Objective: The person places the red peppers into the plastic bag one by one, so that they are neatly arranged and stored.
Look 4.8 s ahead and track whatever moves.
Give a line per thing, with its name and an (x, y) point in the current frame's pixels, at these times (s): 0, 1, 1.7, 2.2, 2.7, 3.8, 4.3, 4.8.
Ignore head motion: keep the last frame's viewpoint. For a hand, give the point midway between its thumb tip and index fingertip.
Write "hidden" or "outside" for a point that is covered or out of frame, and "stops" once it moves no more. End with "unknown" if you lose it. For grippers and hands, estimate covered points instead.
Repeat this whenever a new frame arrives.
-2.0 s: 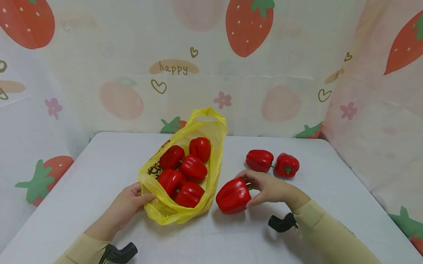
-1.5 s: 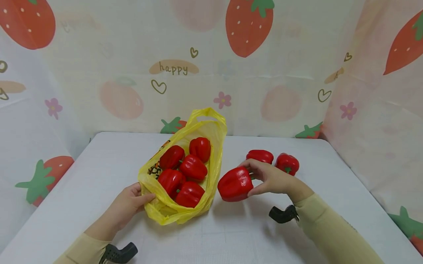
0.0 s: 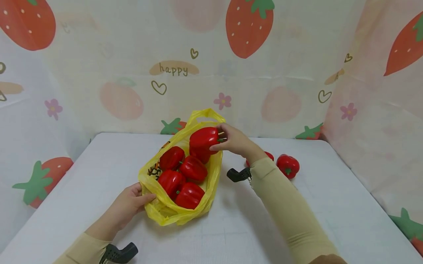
red bell pepper: (204, 142) (187, 142) stops
right hand: (209, 139) (191, 141) (194, 139) (198, 137) (205, 140) (229, 147) (245, 149) (253, 150)

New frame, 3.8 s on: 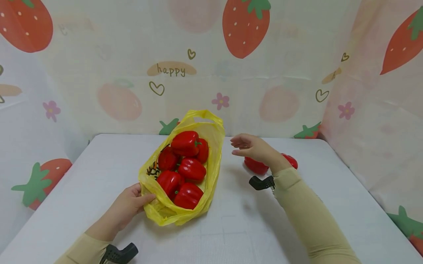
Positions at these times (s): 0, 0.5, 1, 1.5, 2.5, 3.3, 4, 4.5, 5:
red bell pepper: (256, 165) (256, 165) (256, 165) (260, 161) (253, 163) (250, 167) (250, 168) (246, 170) (245, 171)
right hand: (227, 147) (243, 148) (251, 150) (254, 150) (249, 154) (246, 158) (246, 159) (244, 161) (244, 164)

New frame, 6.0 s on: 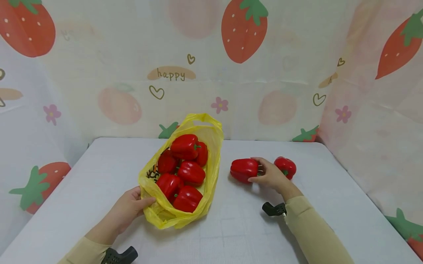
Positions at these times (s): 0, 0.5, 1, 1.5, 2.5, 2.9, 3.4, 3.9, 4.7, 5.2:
red bell pepper: (245, 170) (247, 162) (240, 152) (212, 152) (180, 157) (173, 160) stops
right hand: (244, 166) (247, 159) (240, 149) (215, 149) (184, 155) (178, 157) (174, 156) (180, 156) (188, 154) (208, 151)

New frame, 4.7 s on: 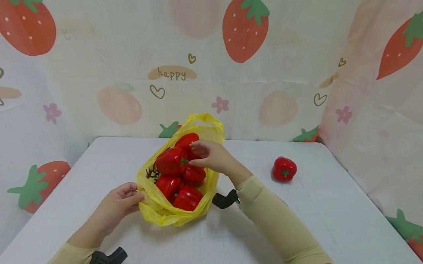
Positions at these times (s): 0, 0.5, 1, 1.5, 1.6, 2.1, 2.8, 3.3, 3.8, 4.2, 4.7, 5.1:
right hand: (189, 154) (209, 150) (233, 147) (258, 149) (262, 150) (276, 154) (276, 159) (278, 159) stops

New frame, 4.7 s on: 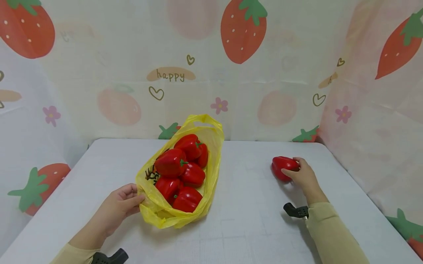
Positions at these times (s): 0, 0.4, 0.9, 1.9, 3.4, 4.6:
red bell pepper: (285, 169) (285, 169) (277, 157) (232, 149) (197, 174) (205, 182)
right hand: (281, 161) (280, 161) (273, 152) (232, 145) (199, 168) (212, 169)

